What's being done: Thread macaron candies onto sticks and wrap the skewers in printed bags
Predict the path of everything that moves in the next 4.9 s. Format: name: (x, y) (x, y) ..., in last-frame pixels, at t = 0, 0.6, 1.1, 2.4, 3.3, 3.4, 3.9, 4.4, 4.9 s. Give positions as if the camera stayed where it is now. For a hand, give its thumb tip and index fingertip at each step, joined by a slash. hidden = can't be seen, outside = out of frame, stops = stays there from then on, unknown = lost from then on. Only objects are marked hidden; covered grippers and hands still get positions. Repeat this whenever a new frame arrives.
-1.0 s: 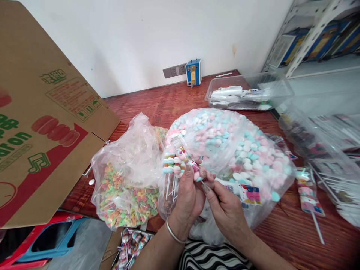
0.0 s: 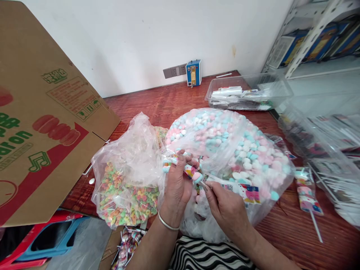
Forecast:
macaron candy skewer: (195, 175) (197, 176) (190, 175) (194, 174) (197, 178) (197, 179) (193, 174) (199, 170) (200, 166)
printed clear candy wrapper: (186, 168) (190, 166) (181, 166) (186, 166) (188, 169) (188, 170) (186, 166) (193, 164) (195, 153)
left hand: (183, 154)/(185, 152) (187, 159)/(194, 160) (175, 152)/(181, 155) (183, 153)/(188, 157) (179, 152)/(183, 155) (178, 152)/(184, 156) (179, 152)/(186, 154) (192, 158)/(193, 153) (206, 169)/(202, 163)
right hand: (206, 188)/(203, 189) (205, 186)/(202, 190) (204, 190)/(204, 201) (207, 184)/(205, 197) (206, 183)/(206, 196) (206, 184)/(206, 196) (205, 187)/(201, 181) (209, 179)/(207, 188) (208, 181)/(203, 183)

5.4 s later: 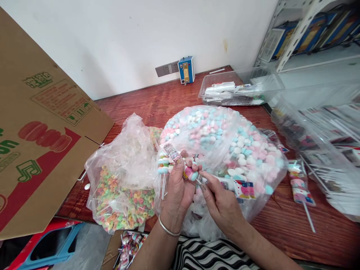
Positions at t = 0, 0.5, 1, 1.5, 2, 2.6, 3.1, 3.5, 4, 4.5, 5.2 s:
printed clear candy wrapper: (182, 165) (186, 164) (185, 167) (184, 173) (189, 172) (185, 173) (189, 173) (187, 172) (189, 175) (182, 171) (184, 171)
left hand: (184, 158)/(184, 151) (186, 163)/(193, 166) (182, 157)/(184, 154) (181, 155)/(182, 155) (182, 158)/(188, 160) (178, 153)/(181, 154) (180, 156)/(189, 158) (180, 156)/(185, 157) (182, 158)/(190, 159) (177, 152)/(178, 153) (179, 155)/(182, 153)
right hand: (204, 188)/(198, 174) (203, 190)/(194, 174) (204, 189)/(199, 178) (200, 188)/(196, 198) (201, 187)/(201, 195) (199, 191)/(200, 201) (203, 186)/(207, 200) (203, 191)/(197, 179) (203, 190)/(195, 178) (202, 189)/(202, 199) (204, 190)/(203, 197)

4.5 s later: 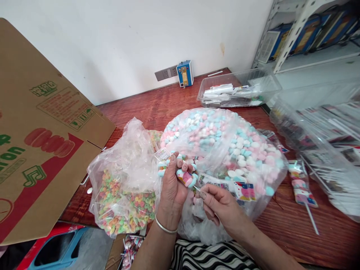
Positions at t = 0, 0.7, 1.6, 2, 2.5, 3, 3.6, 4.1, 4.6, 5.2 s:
macaron candy skewer: (189, 181) (191, 179) (195, 176) (197, 176) (198, 179) (194, 181) (190, 177) (195, 171) (196, 176) (200, 162)
printed clear candy wrapper: (181, 174) (183, 173) (189, 170) (193, 171) (194, 174) (189, 176) (184, 172) (189, 165) (191, 171) (197, 155)
left hand: (176, 155)/(177, 156) (177, 158)/(181, 156) (179, 157)/(183, 158) (187, 162)/(192, 162) (194, 160)/(196, 163) (184, 155)/(185, 154) (176, 152)/(180, 153) (182, 160)/(187, 157) (195, 158)/(197, 159) (200, 172)/(196, 165)
right hand: (201, 192)/(201, 202) (203, 192)/(202, 199) (205, 190)/(208, 202) (206, 188)/(209, 200) (204, 188)/(207, 199) (202, 189)/(201, 201) (202, 195)/(204, 207) (205, 187)/(206, 198) (202, 186)/(206, 198) (208, 180)/(210, 192)

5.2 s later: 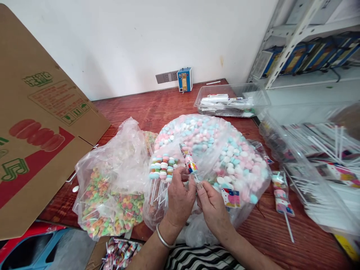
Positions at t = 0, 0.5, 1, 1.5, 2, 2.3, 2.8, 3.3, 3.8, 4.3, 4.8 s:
macaron candy skewer: (191, 167) (180, 177) (184, 174) (187, 173) (193, 173) (193, 171) (197, 168) (197, 170) (198, 170) stops
printed clear candy wrapper: (188, 160) (176, 173) (182, 171) (186, 166) (192, 167) (193, 166) (198, 164) (198, 166) (198, 166) (203, 165) (200, 162)
left hand: (191, 177)/(187, 170) (173, 158)/(178, 154) (193, 169)/(194, 175) (192, 178)/(190, 175) (194, 179)/(192, 174) (196, 178)/(192, 174) (194, 181)/(194, 168) (194, 180)/(194, 170) (196, 179)/(194, 169) (196, 177)/(193, 165) (198, 173)/(199, 175)
right hand: (197, 185)/(198, 197) (191, 193)/(192, 207) (192, 186)/(191, 194) (194, 191)/(195, 207) (198, 185)/(196, 181) (199, 181)/(195, 177) (200, 177)/(196, 177) (202, 178)/(202, 183) (202, 177)/(202, 184) (202, 177)/(201, 186) (195, 187)/(197, 193)

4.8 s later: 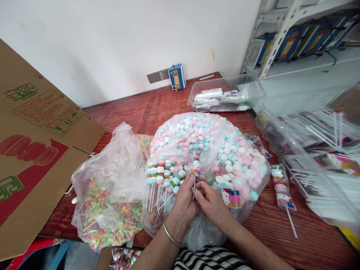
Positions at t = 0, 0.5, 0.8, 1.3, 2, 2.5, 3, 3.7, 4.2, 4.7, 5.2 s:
macaron candy skewer: (196, 169) (196, 168) (195, 170) (194, 168) (196, 167) (193, 166) (191, 175) (190, 180) (192, 203) (195, 205) (198, 208)
printed clear candy wrapper: (196, 164) (195, 162) (195, 165) (194, 164) (196, 162) (194, 162) (187, 168) (183, 170) (189, 194) (194, 197) (196, 201)
left hand: (195, 175)/(197, 176) (196, 176)/(187, 165) (196, 177)/(192, 170) (200, 174)/(200, 168) (199, 173)/(200, 166) (195, 169)/(198, 167) (183, 155)/(185, 154) (192, 158)/(188, 164) (194, 179)/(196, 183) (195, 219)/(189, 202) (190, 225)/(195, 222)
right hand: (193, 189)/(195, 195) (196, 188)/(199, 195) (193, 189)/(197, 198) (203, 177)/(200, 176) (201, 171)/(202, 178) (199, 178)/(200, 184) (202, 196)/(205, 205) (197, 192)/(197, 201) (200, 212)/(197, 211) (206, 217)/(206, 222) (210, 222)/(210, 227)

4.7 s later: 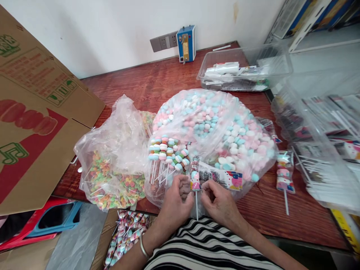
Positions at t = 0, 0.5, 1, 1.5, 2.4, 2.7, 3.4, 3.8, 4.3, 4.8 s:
macaron candy skewer: (195, 181) (198, 184) (196, 191) (195, 198) (196, 176) (196, 160) (203, 156) (196, 156) (194, 157) (185, 161)
printed clear candy wrapper: (195, 175) (197, 178) (196, 183) (194, 190) (198, 169) (194, 153) (200, 148) (194, 149) (191, 150) (181, 154)
left hand: (195, 193)/(190, 179) (190, 198)/(194, 195) (186, 204)/(192, 203) (183, 207)/(190, 211) (195, 184)/(195, 182) (200, 167)/(197, 171) (205, 163)/(210, 165) (202, 164)/(206, 164) (202, 168)/(209, 167) (194, 174)/(200, 175)
right hand: (205, 192)/(204, 196) (209, 196)/(208, 201) (211, 200)/(209, 208) (211, 207)/(211, 213) (201, 192)/(197, 197) (205, 173)/(202, 183) (205, 171)/(205, 179) (200, 176)/(202, 184) (201, 173)/(197, 177) (198, 187)/(194, 191)

